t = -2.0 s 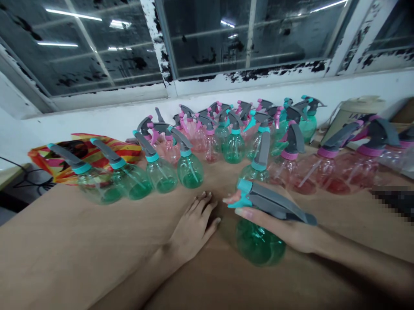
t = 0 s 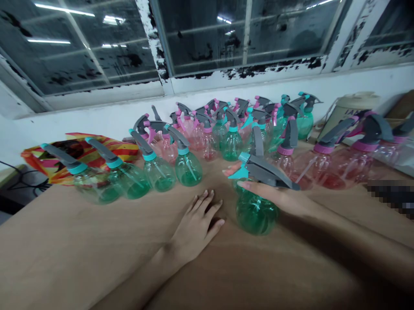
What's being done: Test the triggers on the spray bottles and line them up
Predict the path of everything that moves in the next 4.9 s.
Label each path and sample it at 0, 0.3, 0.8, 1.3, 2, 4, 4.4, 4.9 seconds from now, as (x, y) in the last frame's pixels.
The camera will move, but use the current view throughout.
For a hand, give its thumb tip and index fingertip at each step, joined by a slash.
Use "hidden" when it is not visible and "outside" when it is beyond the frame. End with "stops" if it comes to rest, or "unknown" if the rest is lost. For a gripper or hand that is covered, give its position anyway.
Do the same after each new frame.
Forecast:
green spray bottle: (257, 202) (258, 204) (258, 203) (258, 205) (261, 210) (256, 214) (209, 165) (212, 164)
right hand: (240, 186)/(228, 169) (239, 186)/(234, 180) (240, 185)/(229, 168) (241, 189)/(229, 172) (242, 193)/(229, 178) (259, 206)/(257, 190) (200, 145)/(212, 143) (205, 148)/(214, 151)

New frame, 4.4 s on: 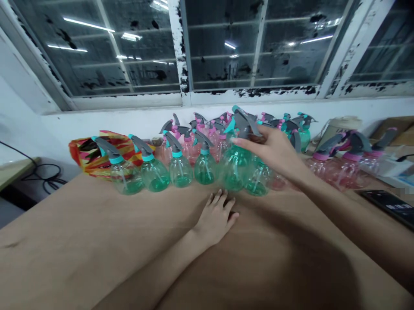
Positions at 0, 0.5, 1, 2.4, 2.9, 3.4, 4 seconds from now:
green spray bottle: (237, 158) (230, 162) stops
green spray bottle: (259, 175) (259, 175) (259, 175) (274, 197) (276, 204) (279, 212) (281, 204)
right hand: (234, 141)/(239, 142) (225, 148)/(232, 152) (228, 153)/(235, 140) (273, 196)/(280, 196) unknown

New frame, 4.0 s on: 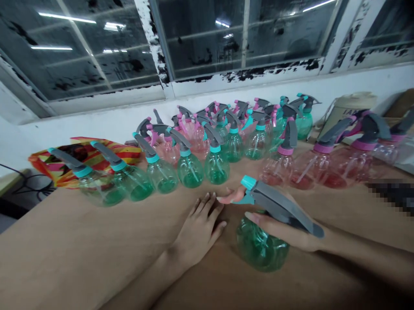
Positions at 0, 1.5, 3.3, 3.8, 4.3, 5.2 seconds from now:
green spray bottle: (263, 235) (264, 239) (265, 242) (263, 239) (265, 243) (265, 245)
right hand: (247, 216)/(228, 204) (245, 227)/(241, 215) (243, 226)/(242, 222) (241, 227)/(234, 205) (243, 228)/(239, 218) (242, 236)/(227, 201)

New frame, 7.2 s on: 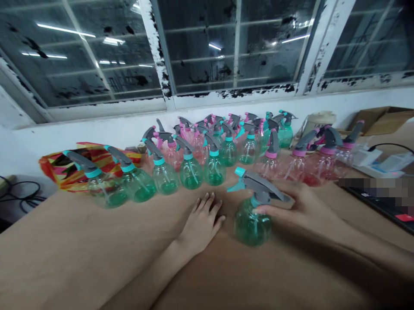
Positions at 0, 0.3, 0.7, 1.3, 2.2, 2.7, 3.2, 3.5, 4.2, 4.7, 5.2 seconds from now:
green spray bottle: (254, 215) (243, 172) (238, 164) (237, 163) (239, 160) stops
pink spray bottle: (268, 165) (268, 165) (268, 165) (268, 165) (268, 165) (272, 167) (290, 182) (310, 199) (291, 207) (287, 198) (289, 198)
right hand: (258, 209)/(261, 203) (245, 160)/(251, 161) (236, 151)/(240, 149) (235, 148)/(238, 143) (275, 159)/(278, 156) (270, 158)/(272, 158) unknown

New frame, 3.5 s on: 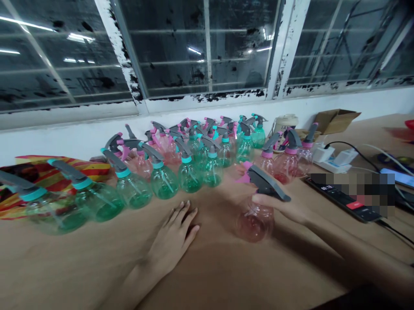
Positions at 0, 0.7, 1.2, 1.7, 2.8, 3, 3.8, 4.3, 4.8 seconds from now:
pink spray bottle: (257, 215) (251, 227) (249, 217) stops
right hand: (249, 198)/(242, 171) (244, 214)/(245, 216) (237, 207)/(231, 208) (240, 219)/(224, 205) (237, 212)/(220, 198) (236, 212)/(223, 202) (235, 208)/(219, 192) (235, 208)/(225, 197) (235, 207)/(227, 202)

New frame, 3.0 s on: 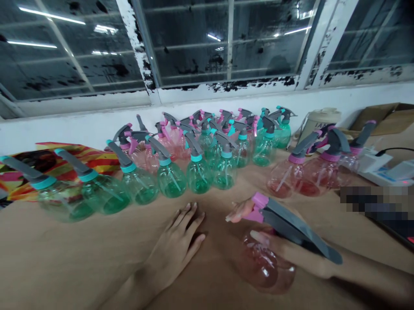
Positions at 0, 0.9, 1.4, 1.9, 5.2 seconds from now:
pink spray bottle: (268, 255) (269, 254) (270, 251) (271, 255) (274, 267)
right hand: (255, 237)/(237, 220) (253, 233)/(233, 206) (254, 233)/(241, 216) (253, 231)/(243, 221) (269, 269)/(258, 212)

